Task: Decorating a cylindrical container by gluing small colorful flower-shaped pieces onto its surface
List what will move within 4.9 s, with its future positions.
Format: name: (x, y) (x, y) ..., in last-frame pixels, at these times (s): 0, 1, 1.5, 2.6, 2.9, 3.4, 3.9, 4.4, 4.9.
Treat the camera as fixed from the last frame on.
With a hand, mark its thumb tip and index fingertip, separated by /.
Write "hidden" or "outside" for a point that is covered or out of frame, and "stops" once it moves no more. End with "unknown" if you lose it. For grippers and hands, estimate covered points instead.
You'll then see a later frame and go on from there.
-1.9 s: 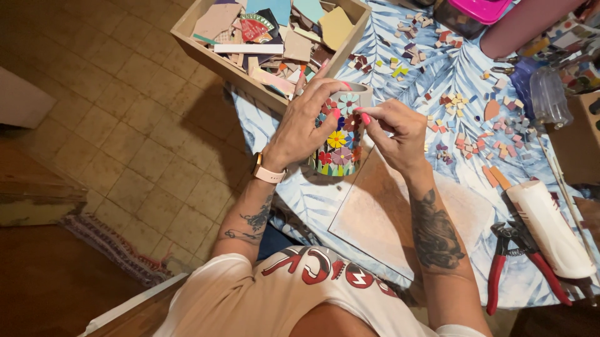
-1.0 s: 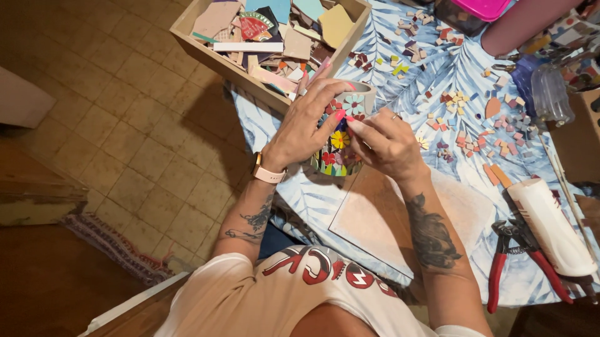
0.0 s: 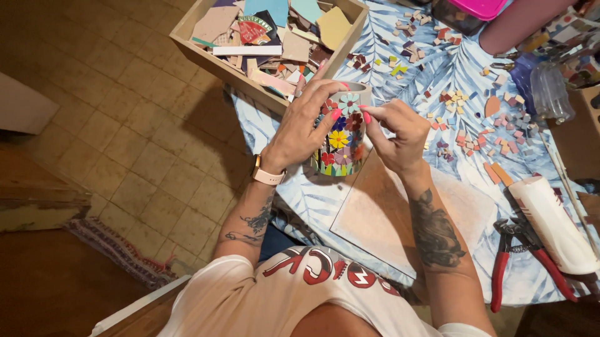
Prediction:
cylindrical container with flower mosaic: (342, 131) (340, 131) (342, 133) (337, 137) (339, 136) (332, 136) (325, 140) stops
left hand: (335, 111)/(350, 91) (336, 114)/(351, 89) (337, 115)/(352, 93) (328, 116)/(349, 98) (323, 116)/(348, 97) (318, 114)/(345, 92) (311, 119)/(343, 95) (321, 120)/(349, 98) (325, 122)/(352, 97)
right hand: (364, 114)/(362, 111) (359, 113)/(357, 110) (371, 107)/(369, 105) (425, 95)/(428, 79) (408, 95)/(407, 78) (416, 85)/(405, 78) (386, 97)/(376, 96) (368, 109)/(359, 99) (362, 110)/(355, 102)

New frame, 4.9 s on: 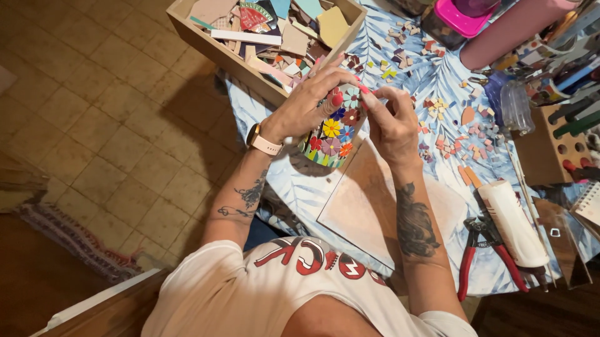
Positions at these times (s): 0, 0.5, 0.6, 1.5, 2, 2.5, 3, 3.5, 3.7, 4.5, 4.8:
small dark red tile piece: hidden (364, 98) (364, 98) (366, 98) (366, 100) (379, 104) (393, 109) (383, 102) (374, 99) (371, 94) (370, 95)
left hand: (339, 105)/(360, 87) (343, 104)/(361, 91) (344, 104)/(362, 91) (348, 104)/(365, 91) (349, 105)/(365, 93) (346, 107)/(366, 94) (352, 108)/(367, 95) stops
right hand: (368, 100)/(365, 91) (374, 101)/(369, 94) (374, 100)/(369, 94) (380, 101)/(371, 95) (376, 101)/(372, 96) (396, 108)/(401, 113) (400, 114)/(404, 98) (387, 103)/(388, 100) (380, 100)/(378, 100) (374, 99)/(376, 88) (374, 98)/(373, 96)

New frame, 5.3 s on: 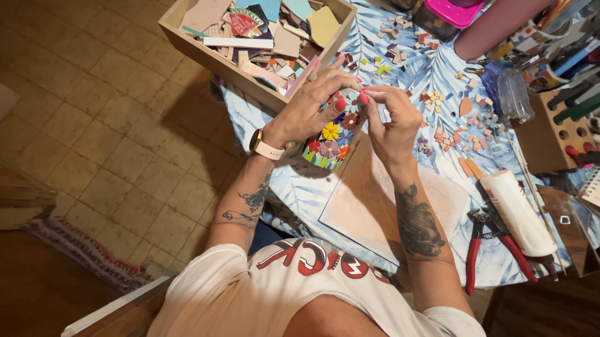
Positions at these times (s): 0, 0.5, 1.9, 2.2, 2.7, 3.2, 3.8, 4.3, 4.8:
cylindrical container with flower mosaic: (335, 127) (335, 128) (336, 103) (333, 102) (338, 98) stops
red-handled tile nippers: (491, 237) (491, 237) (491, 237) (491, 237) (491, 237) (491, 237) (539, 287) (503, 310) outside
small dark red tile piece: (361, 91) hidden (386, 79) (387, 81) (451, 132) hidden hidden hidden (534, 327)
left hand: (343, 108)/(361, 93) (342, 109)/(360, 93) (351, 61)/(343, 58) (358, 62)/(342, 70) (454, 145)/(443, 150) (505, 231)/(481, 241) (505, 262)/(485, 274) (524, 282)/(501, 288) (537, 323)/(515, 323)
right hand: (367, 95)/(364, 95) (378, 94)/(365, 94) (392, 81)/(389, 80) (395, 82)/(391, 81) (453, 132)/(451, 132) (466, 250)/(483, 264) (519, 304)/(523, 291) (493, 321)/(522, 304) outside

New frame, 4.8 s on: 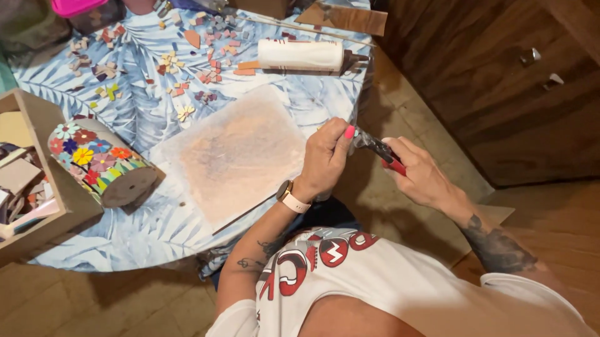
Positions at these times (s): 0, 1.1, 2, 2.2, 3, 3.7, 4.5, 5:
red-handled tile nippers: (382, 153) (385, 154) (390, 153) (391, 152) (393, 153) (399, 157) stops
small dark red tile piece: (355, 131) (358, 134) (360, 135) (358, 138) (359, 141) (365, 146) stops
left hand: (351, 129)/(350, 142) (353, 131)/(350, 146) (358, 131)/(355, 145) (356, 133)/(353, 147) (356, 137)/(353, 150) (362, 143)/(358, 155) stops
right hand: (386, 170)/(382, 148) (394, 169)/(386, 149) (401, 167)/(391, 148) (405, 165)/(392, 145) (407, 170)/(397, 150) (408, 168)/(400, 157) (414, 169)/(403, 157) (414, 169)/(403, 153)

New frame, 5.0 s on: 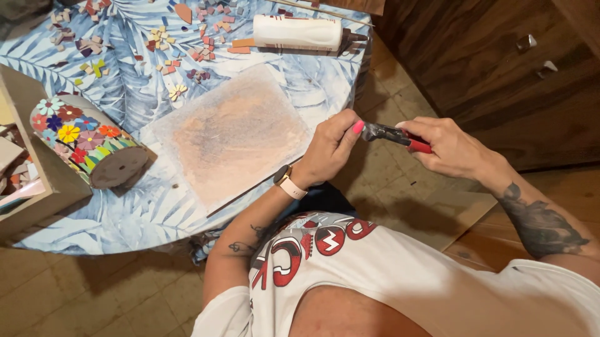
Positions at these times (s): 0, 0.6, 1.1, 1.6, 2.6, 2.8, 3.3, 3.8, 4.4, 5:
left hand: (359, 123)/(360, 133) (360, 126)/(359, 137) (362, 128)/(363, 138) (364, 131)/(354, 143) (365, 129)/(360, 140) (365, 126)/(359, 141) (365, 128)/(359, 140) (365, 130)/(360, 142) (366, 133)/(364, 144) (364, 136)/(360, 145)
right hand: (412, 152)/(400, 136) (415, 152)/(401, 132) (417, 152)/(406, 140) (428, 154)/(402, 135) (430, 148)/(408, 128) (429, 148)/(405, 129) (430, 149)/(408, 127) (430, 147)/(411, 135) (428, 149)/(406, 135) (426, 152)/(403, 133)

